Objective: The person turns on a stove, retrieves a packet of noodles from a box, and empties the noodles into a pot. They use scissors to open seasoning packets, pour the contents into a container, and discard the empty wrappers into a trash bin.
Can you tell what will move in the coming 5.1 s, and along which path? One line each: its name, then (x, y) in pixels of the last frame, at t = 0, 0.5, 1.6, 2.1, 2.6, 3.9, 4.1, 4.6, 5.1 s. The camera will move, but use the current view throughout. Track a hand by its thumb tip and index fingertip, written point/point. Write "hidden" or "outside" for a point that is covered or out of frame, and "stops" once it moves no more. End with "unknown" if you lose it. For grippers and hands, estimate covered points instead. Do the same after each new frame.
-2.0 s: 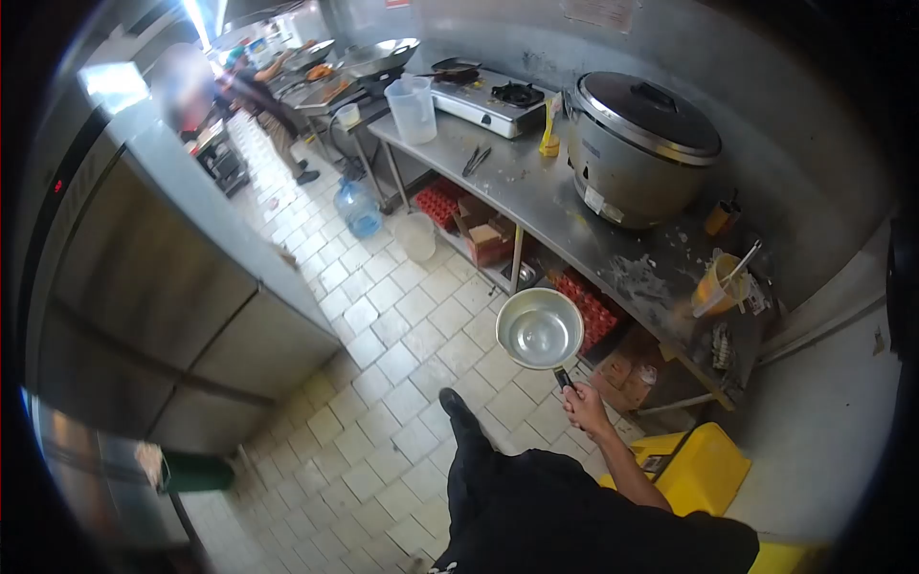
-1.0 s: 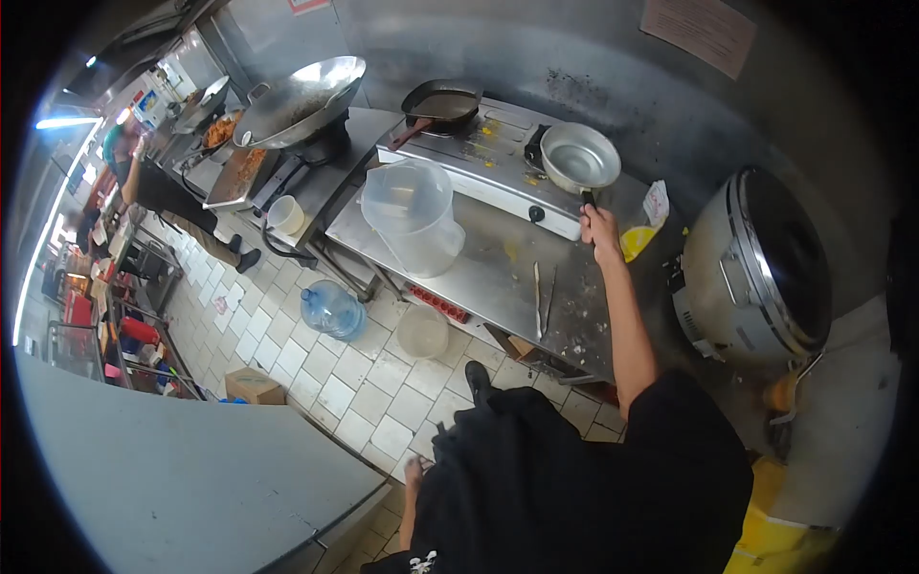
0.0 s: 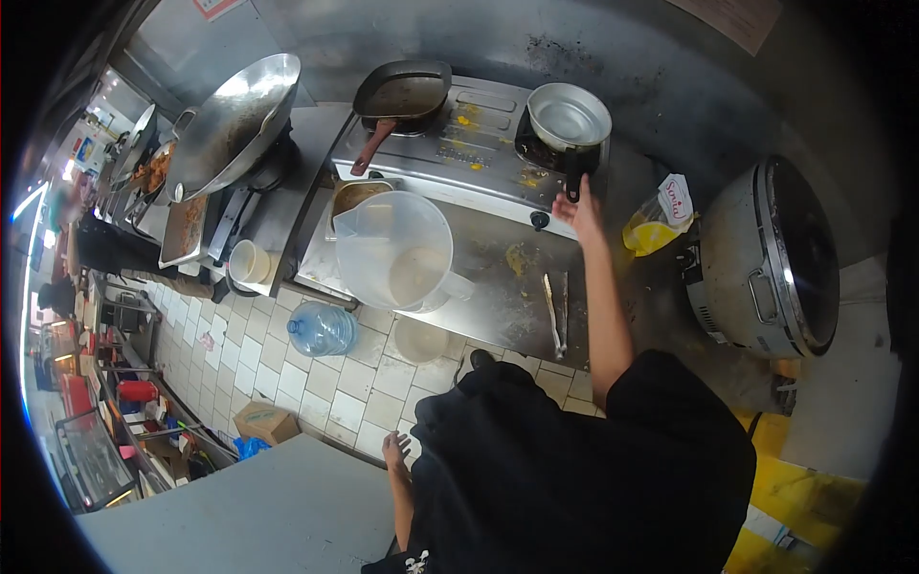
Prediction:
clear plastic pitcher: (396, 253) (396, 253) (396, 253) (402, 280) (384, 415) (490, 278) (478, 284) stops
left hand: (393, 432)/(397, 431) (423, 444)/(425, 444) (420, 454)/(424, 456) (402, 447)/(407, 448) (435, 458)/(431, 460) (434, 448)/(427, 455) (436, 448)/(429, 456) (442, 450)/(433, 456) (445, 447)/(436, 454)
right hand: (580, 178)/(562, 193) (547, 221)/(536, 219) (497, 274)/(498, 264) (438, 329)/(445, 317) (420, 428)/(427, 436) (500, 287)/(502, 285) (504, 303)/(507, 300) (537, 309)/(542, 306) (515, 306)/(521, 296)

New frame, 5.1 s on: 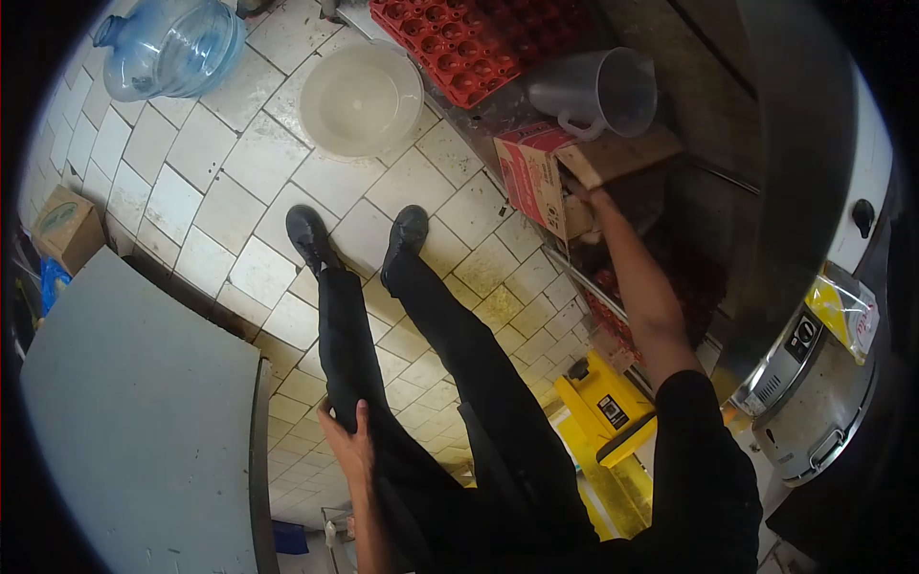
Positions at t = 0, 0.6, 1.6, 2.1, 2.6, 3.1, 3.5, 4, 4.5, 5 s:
instant noodle packets: hidden hidden (619, 187) (511, 490) (763, 110) (772, 113) (772, 113) hidden hidden hidden
left hand: (361, 402)/(332, 398) (357, 393)/(326, 388) (356, 397)/(325, 389) (314, 435)/(300, 417) (293, 469)/(289, 446) (243, 466)/(254, 450) (171, 439)/(194, 434) unknown
right hand: (567, 153)/(581, 144) (581, 135)/(601, 127) (615, 185)/(655, 202) (575, 559)/(640, 499) (858, 234)/(841, 218) (394, 565)/(367, 512) (270, 240)/(276, 241) unknown

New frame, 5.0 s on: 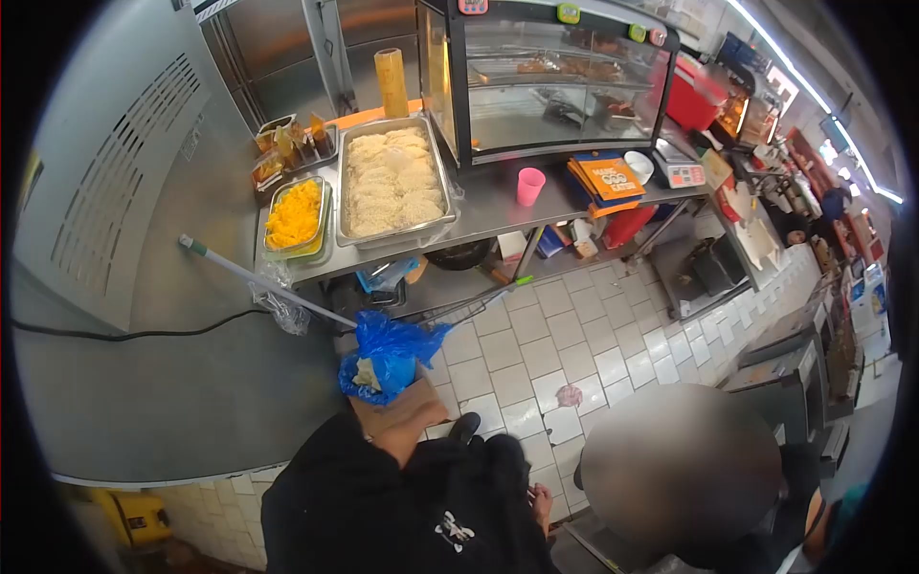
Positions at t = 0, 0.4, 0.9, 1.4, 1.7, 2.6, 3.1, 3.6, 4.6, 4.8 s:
left hand: (453, 411)/(446, 410) (580, 289)/(578, 288) (641, 150)/(633, 137) (629, 209)/(629, 184) (649, 265)/(644, 264) (717, 291)/(711, 289) (761, 315)/(757, 317) (791, 303)/(787, 304) (773, 266)/(768, 273) (776, 245)/(772, 253)
right hand: (536, 486)/(537, 483) (590, 442)/(586, 442) (755, 358)/(757, 360) (616, 374)/(613, 378) (631, 431)/(624, 431) (840, 230)/(839, 222) (763, 341)/(758, 343) (779, 346)/(775, 348) (794, 268)/(792, 269) (793, 274)/(791, 277)

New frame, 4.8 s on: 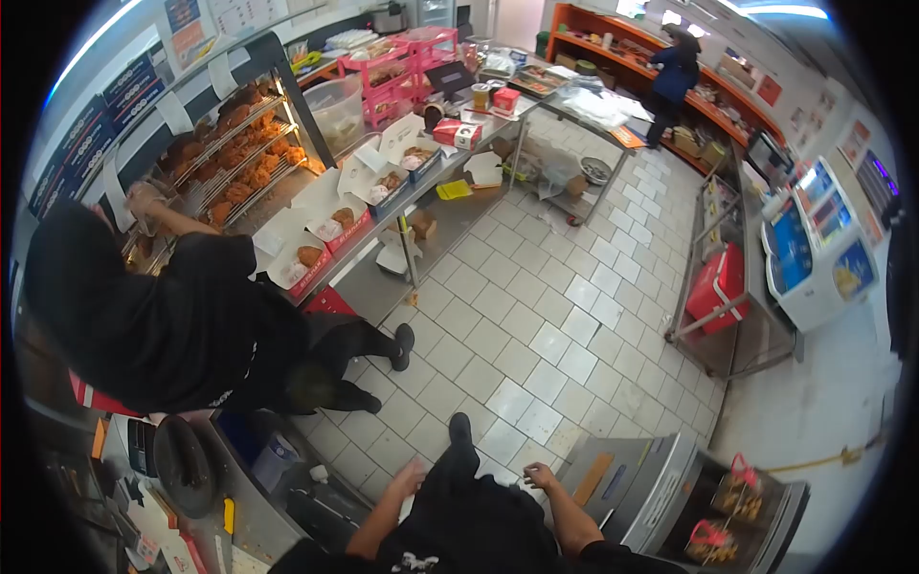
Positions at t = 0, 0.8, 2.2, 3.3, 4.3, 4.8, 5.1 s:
white plastic bag: hidden hidden (502, 47) (493, 68) (494, 78) (496, 65) (496, 65)
left hand: (418, 458)/(424, 467) (493, 200)/(489, 199) (492, 88)/(491, 91) (514, 102)/(515, 107) (533, 156)/(538, 163) (522, 145)/(525, 152) (525, 157)/(527, 162)
right hand: (523, 469)/(524, 468) (579, 310)/(577, 316) (483, 48)/(485, 43) (501, 70)/(496, 67) (500, 76)/(495, 77) (512, 53)/(509, 48) (551, 74)/(549, 74)

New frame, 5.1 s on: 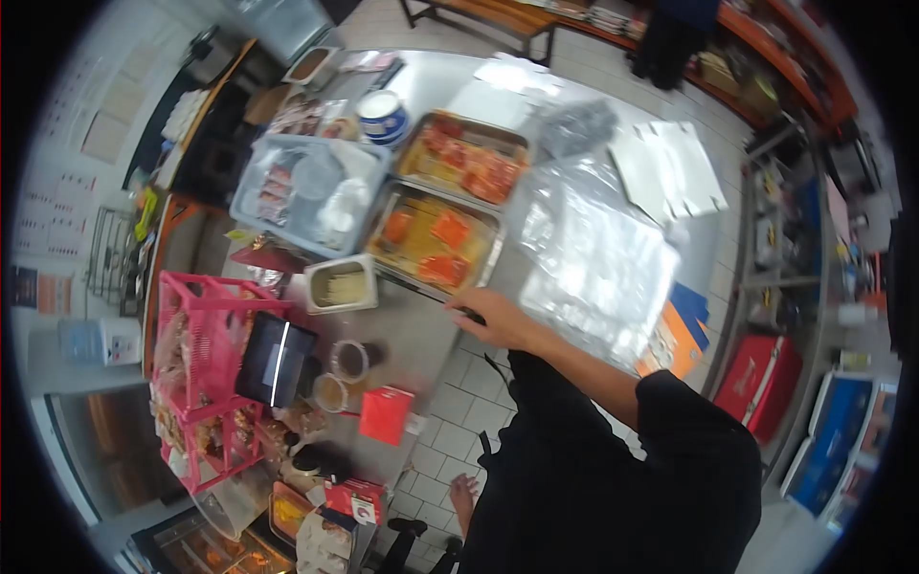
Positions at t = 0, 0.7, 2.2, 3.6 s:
left hand: (459, 476)/(466, 473) (686, 396)/(679, 390) (706, 159)/(701, 160) (343, 33)/(345, 38)
right hand: (460, 322)/(455, 309) (712, 431)/(706, 419) (727, 102)/(725, 107) (335, 18)/(335, 21)

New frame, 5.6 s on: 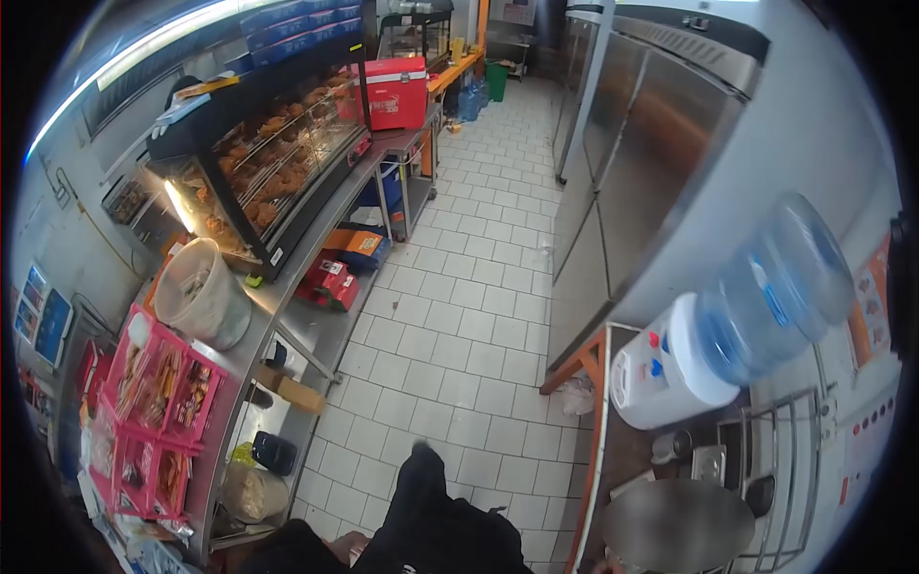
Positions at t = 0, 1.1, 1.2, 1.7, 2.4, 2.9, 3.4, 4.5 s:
black-handled scissors: hidden hidden hidden (528, 152) (516, 119) (477, 112) (453, 106) (473, 107)
red cooler box with white-rimmed lid: (393, 93) (393, 93) (393, 93) (393, 93) (393, 93) (393, 93) (387, 88) (387, 64)
left hand: (382, 527)/(378, 522) (427, 47)/(421, 44) (415, 17)/(410, 14) (406, 52)/(397, 52) (410, 50)/(405, 58) (413, 65)/(408, 77) (414, 64)/(404, 74) (415, 39)/(410, 42)
right hand: (597, 566)/(601, 563) (532, 227)/(533, 231) (536, 221)/(538, 223) (526, 151)/(526, 154) (514, 119)/(517, 120) (475, 112)/(480, 113) (452, 106)/(457, 108) (469, 108)/(474, 110)

